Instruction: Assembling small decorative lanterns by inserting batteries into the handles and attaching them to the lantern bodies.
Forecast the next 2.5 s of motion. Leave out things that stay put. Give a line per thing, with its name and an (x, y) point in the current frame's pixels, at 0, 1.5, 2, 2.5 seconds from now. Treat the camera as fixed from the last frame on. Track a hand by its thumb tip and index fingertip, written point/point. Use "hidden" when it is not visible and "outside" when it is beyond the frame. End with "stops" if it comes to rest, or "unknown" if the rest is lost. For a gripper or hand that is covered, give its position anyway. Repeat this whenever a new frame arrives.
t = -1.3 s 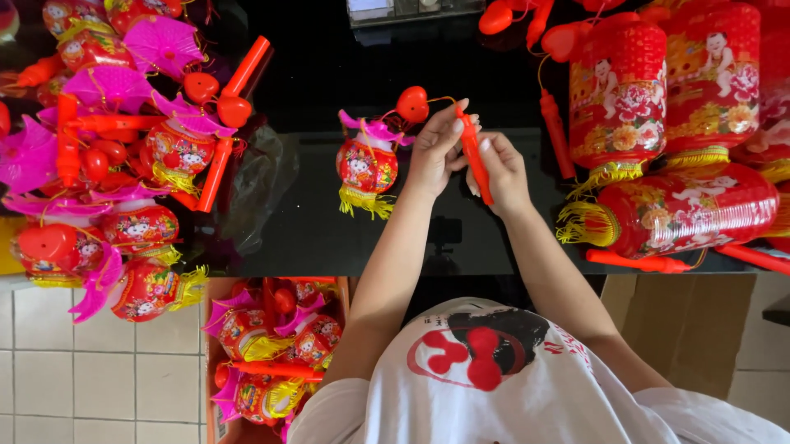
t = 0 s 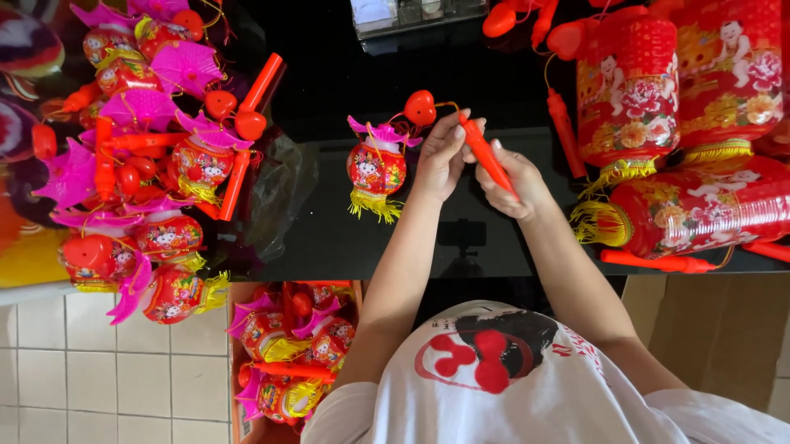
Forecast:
small round red lantern with pink top and yellow tassel: (377, 168) (404, 149) (420, 145) (421, 148)
red plastic lantern handle: (486, 157) (509, 135) (497, 136) (492, 137)
left hand: (464, 131)/(468, 110) (429, 141)/(376, 108) (386, 120)/(411, 123) (393, 130)/(412, 122)
right hand: (497, 129)/(486, 177) (516, 124)/(488, 129) (505, 129)/(482, 138) (500, 130)/(476, 138)

